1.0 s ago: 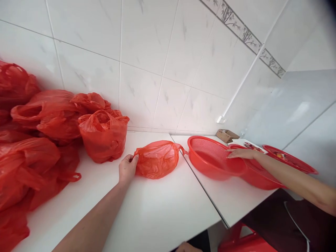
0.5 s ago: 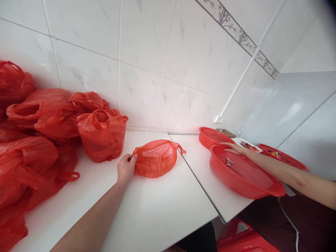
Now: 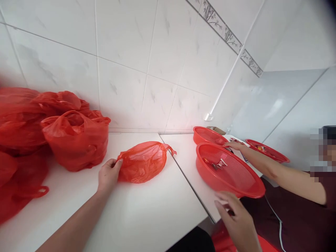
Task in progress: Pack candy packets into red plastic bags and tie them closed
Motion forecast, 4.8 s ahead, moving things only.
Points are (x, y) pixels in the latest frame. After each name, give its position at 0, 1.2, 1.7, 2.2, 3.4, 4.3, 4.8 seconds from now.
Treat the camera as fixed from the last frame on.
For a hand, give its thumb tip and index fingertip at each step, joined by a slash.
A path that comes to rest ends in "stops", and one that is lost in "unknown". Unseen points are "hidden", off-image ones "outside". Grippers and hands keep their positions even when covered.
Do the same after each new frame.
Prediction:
handful of candy packets: (218, 165) hidden hidden (194, 150) (145, 165) stops
dark red candy packets: hidden (215, 194) (215, 194) (215, 194) hidden (184, 146) (138, 167)

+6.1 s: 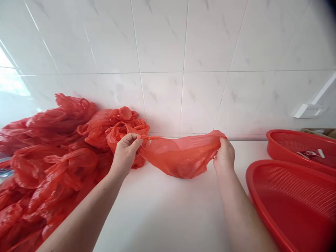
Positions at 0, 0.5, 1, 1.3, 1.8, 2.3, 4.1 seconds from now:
red plastic bag: (181, 156) (182, 159) (186, 164) (180, 159) (187, 165) (178, 177) (179, 187)
left hand: (144, 138)/(142, 141) (139, 131)/(141, 128) (147, 136)/(146, 134) (151, 135)/(146, 130) (162, 139)/(160, 140) (170, 146)/(169, 143) (164, 185)/(162, 188)
right hand: (219, 138)/(215, 134) (217, 135)/(219, 136) (219, 138)/(216, 134) (213, 139)/(216, 141) (198, 141)/(196, 158) (177, 154)/(178, 137) (185, 157)/(181, 154)

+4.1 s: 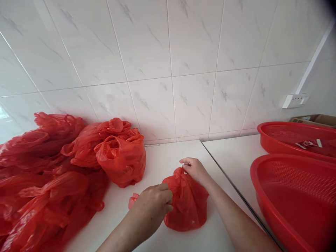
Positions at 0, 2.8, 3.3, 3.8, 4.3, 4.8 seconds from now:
red plastic bag: (184, 202) (105, 196) (54, 210) (52, 212) (52, 212) hidden
left hand: (166, 204)/(164, 209) (82, 206)/(102, 180) (54, 186)/(57, 170) (158, 215)/(161, 192) (172, 187)/(171, 175) (169, 189)/(169, 177)

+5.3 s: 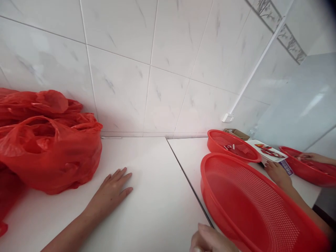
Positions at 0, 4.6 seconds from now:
red plastic colander basket: (257, 206) (236, 156)
red plastic colander basket: (233, 147) (150, 179)
left hand: (130, 187)/(131, 174) (116, 208)/(121, 200)

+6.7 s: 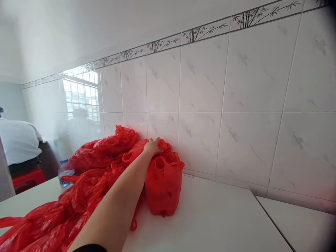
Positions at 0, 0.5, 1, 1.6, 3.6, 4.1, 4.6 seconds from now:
red plastic bag: hidden (166, 125) (232, 204) (221, 221) outside outside outside

